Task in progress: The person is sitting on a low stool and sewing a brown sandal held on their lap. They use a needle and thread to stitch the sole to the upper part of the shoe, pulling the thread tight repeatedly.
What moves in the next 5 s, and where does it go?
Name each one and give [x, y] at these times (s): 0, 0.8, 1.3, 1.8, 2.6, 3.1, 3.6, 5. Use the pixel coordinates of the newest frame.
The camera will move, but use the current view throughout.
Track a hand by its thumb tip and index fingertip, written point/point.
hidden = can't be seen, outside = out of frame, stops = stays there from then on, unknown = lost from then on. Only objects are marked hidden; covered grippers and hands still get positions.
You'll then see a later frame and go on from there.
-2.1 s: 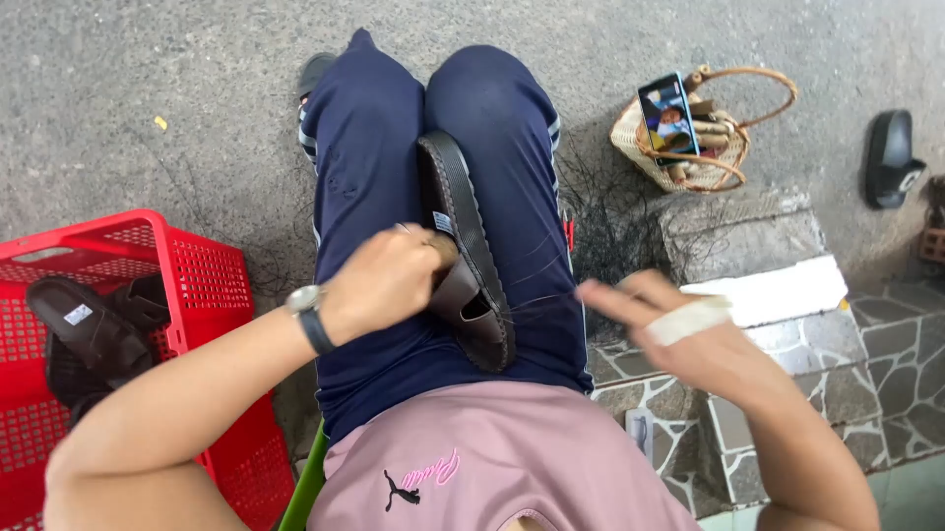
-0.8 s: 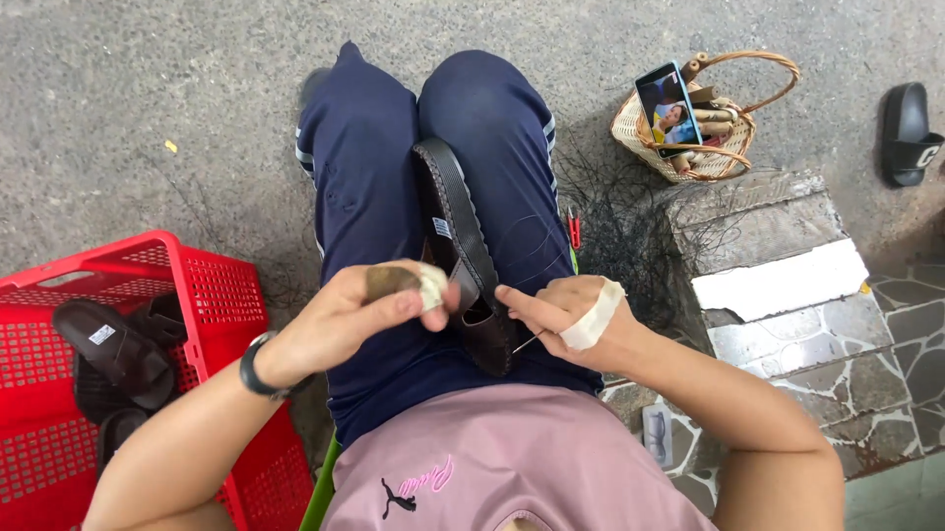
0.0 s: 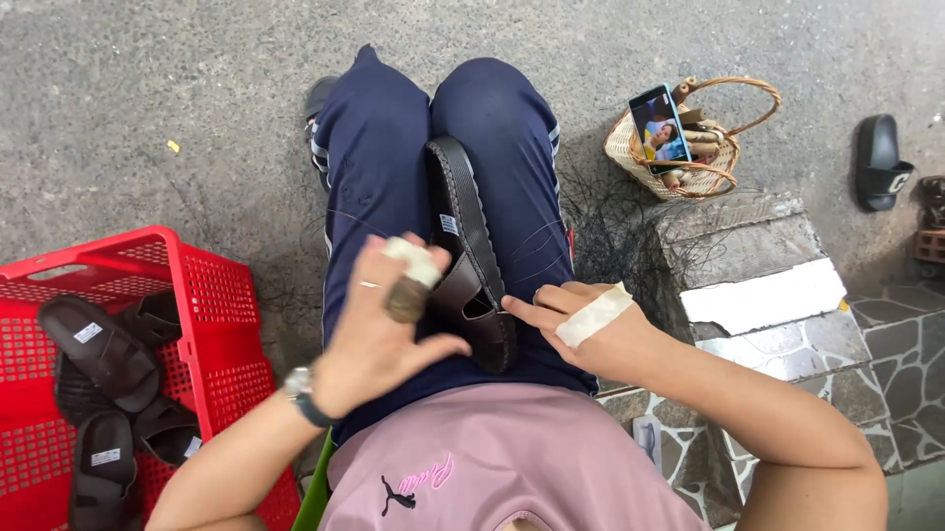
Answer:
wooden-handled stitching awl: hidden [508, 309] [504, 308] [527, 306] [561, 303] [535, 316] [887, 292] hidden
thin dark sewing thread: [369, 226] [556, 247] [546, 243] [546, 237] [542, 235] [543, 235] [414, 270] [374, 246]
left hand: [465, 350]/[446, 253] [418, 306]/[446, 281] [463, 304]/[471, 299] [463, 304]/[480, 304] [409, 253]/[406, 261] [410, 258]/[410, 259] [174, 211]/[161, 160] [512, 344]/[485, 248]
right hand: [544, 319]/[508, 297] [539, 328]/[525, 302] [546, 326]/[517, 300] [563, 319]/[528, 295] [537, 309]/[542, 307] [539, 298]/[522, 288] [874, 273]/[850, 290] [571, 308]/[515, 291]

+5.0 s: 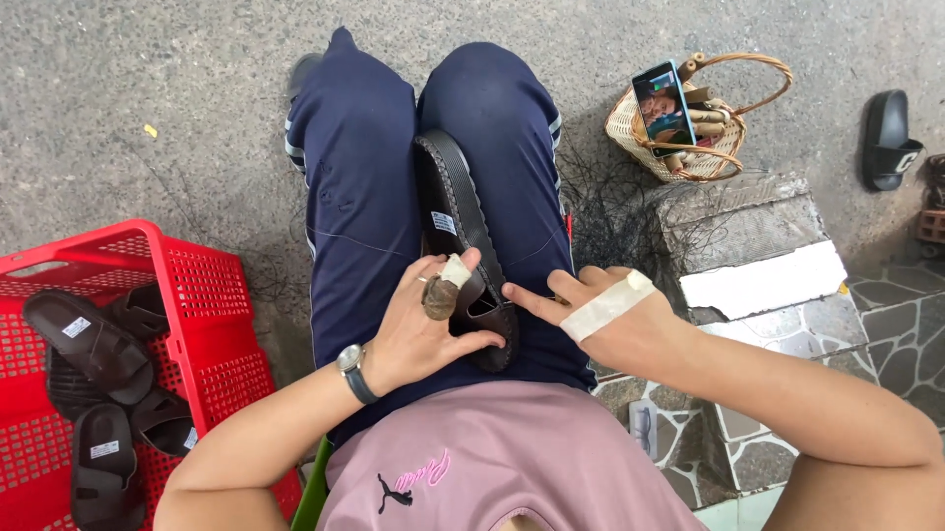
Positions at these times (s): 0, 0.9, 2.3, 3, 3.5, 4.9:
brown leather sandal: [462, 248] [465, 244] [481, 241] [467, 244] stops
wooden-handled stitching awl: hidden hidden hidden [538, 303] hidden [547, 270]
thin dark sewing thread: [362, 243] [534, 248] [562, 276] [409, 250] [387, 276] [390, 307]
left hand: [505, 341]/[476, 245] [444, 269]/[454, 256] [406, 229]/[410, 234] [377, 230]/[374, 233] [165, 249]/[166, 172] [267, 272]/[271, 255]
right hand: [565, 305]/[508, 289] [521, 310]/[519, 292] [553, 333]/[542, 335] [538, 296]/[528, 292] unknown

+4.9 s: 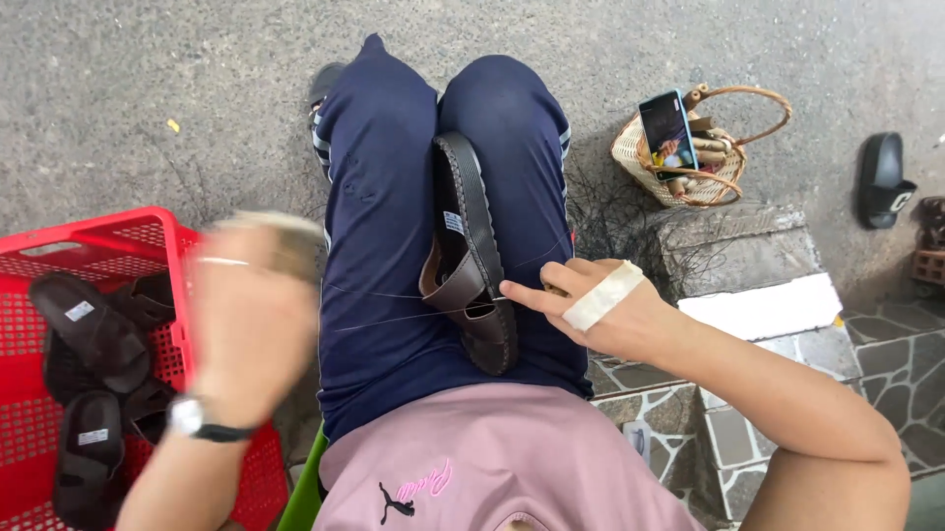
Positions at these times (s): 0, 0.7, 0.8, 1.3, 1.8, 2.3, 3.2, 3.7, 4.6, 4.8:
wooden-handled stitching awl: [552, 288] [528, 301] [523, 304] [512, 307] [540, 313] [573, 320] [571, 309] [588, 280] [617, 230] [669, 205]
thin dark sewing thread: [399, 316] [364, 301] [364, 318] [377, 302] [546, 268] hidden hidden [392, 293] [403, 254] [541, 253]
left hand: [283, 275]/[288, 259] [517, 323]/[487, 280] [514, 326]/[486, 281] [477, 326]/[485, 314] [467, 319]/[465, 288] [496, 344]/[476, 271] [455, 318]/[441, 276] [303, 269]/[300, 212] [324, 198]/[322, 196] [403, 247]/[365, 199]
right hand: [555, 306]/[509, 282] [542, 305]/[511, 281] [538, 304]/[508, 285] [530, 312]/[522, 302] [606, 316]/[553, 283] [535, 330]/[524, 331] [548, 323]/[556, 326] unknown

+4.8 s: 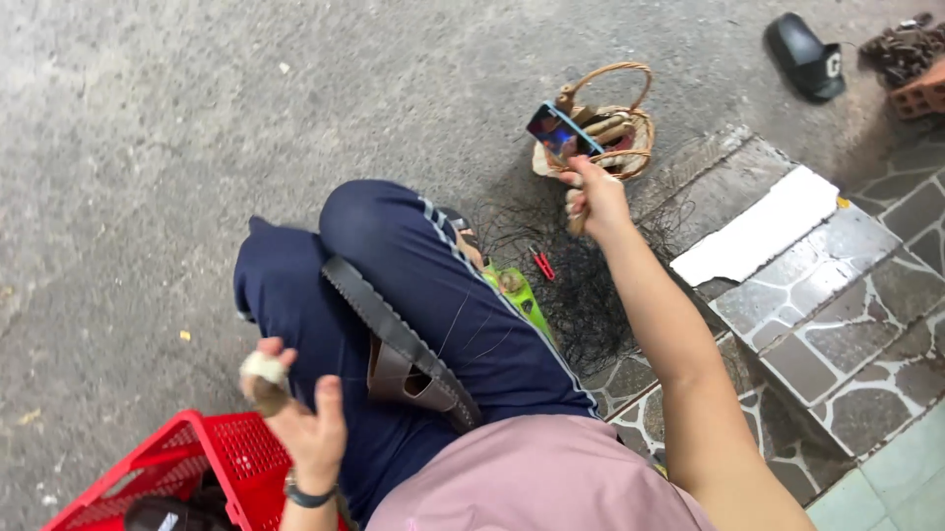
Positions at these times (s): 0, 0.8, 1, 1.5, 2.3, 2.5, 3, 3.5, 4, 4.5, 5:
brown leather sandal: [400, 351] [400, 351] [400, 351] [400, 351] [400, 351] [400, 351] [400, 351] [409, 347] [410, 340] stops
wooden-handled stitching awl: [577, 220] [623, 179] [630, 182] [590, 220] [518, 288] [537, 248] [509, 289] [475, 340] hidden hidden hidden
thin dark sewing thread: [455, 322] [455, 322] [455, 322] [455, 322] [455, 322] [455, 322] [354, 375] [390, 413] [349, 380] [355, 384] [354, 454]
left hand: [330, 377]/[282, 356] [368, 359]/[320, 332] [368, 361]/[314, 333] [371, 351]/[314, 336] [364, 370]/[300, 353] [362, 386]/[317, 362] [450, 418]/[447, 403] [265, 415]/[238, 416] [416, 351]/[407, 358] [431, 379]/[417, 396] [419, 422]/[427, 412]
right hand: [581, 164]/[572, 161] [636, 143]/[633, 147] [646, 138]/[638, 151] [574, 245]/[565, 228] [530, 282]/[532, 281] [543, 262]/[545, 260] [460, 373]/[445, 368] [482, 351]/[439, 354] [467, 354]/[447, 350] [470, 358]/[449, 358] [458, 359]/[451, 361]

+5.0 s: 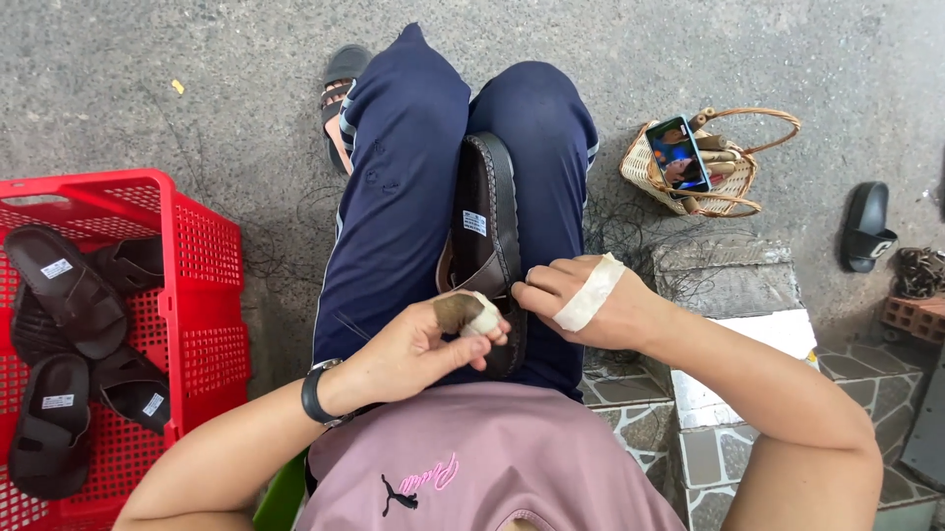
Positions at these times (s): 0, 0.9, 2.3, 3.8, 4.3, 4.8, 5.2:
wooden-handled stitching awl: hidden hidden [564, 316] hidden [547, 317] [584, 306] [574, 283]
thin dark sewing thread: [354, 324] [356, 319] [356, 302] [530, 271] [552, 225] [557, 247] [399, 300]
left hand: [489, 342]/[496, 335] [507, 322]/[475, 326] [470, 312]/[454, 284] [265, 210]/[251, 164] [498, 288]/[501, 321] [402, 323]/[398, 333] [353, 253]/[322, 234]
right hand: [531, 298]/[524, 295] [526, 294]/[518, 292] [553, 332]/[543, 315] unknown

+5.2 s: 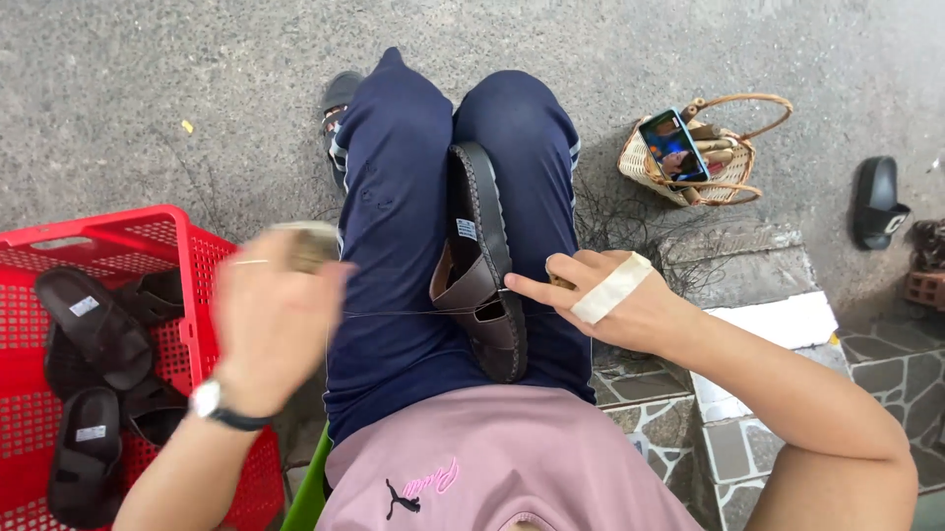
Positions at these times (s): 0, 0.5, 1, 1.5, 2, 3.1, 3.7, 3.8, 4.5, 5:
wooden-handled stitching awl: [563, 282] [542, 286] [522, 290] [501, 295] [560, 317] [541, 306] [543, 283] [479, 312] [511, 342] [560, 281]
thin dark sewing thread: [399, 313] [379, 314] [355, 315] hidden hidden [534, 230] [434, 300] [426, 277] stops
left hand: [346, 272]/[315, 256] [488, 271]/[484, 273] [485, 308]/[468, 309] [475, 313]/[469, 284] [440, 312]/[438, 268] [454, 307]/[444, 310] [517, 433]/[509, 405] [549, 497]/[554, 486] [468, 297]/[489, 248] [375, 257]/[364, 186]
right hand: [557, 293]/[511, 275] [538, 285]/[511, 274] [531, 286]/[517, 282] [526, 297]/[502, 282] [544, 326]/[533, 321] [531, 296]/[512, 274] [511, 303]/[511, 298] [490, 313]/[492, 311] [511, 345]/[494, 300] [558, 294]/[520, 269]

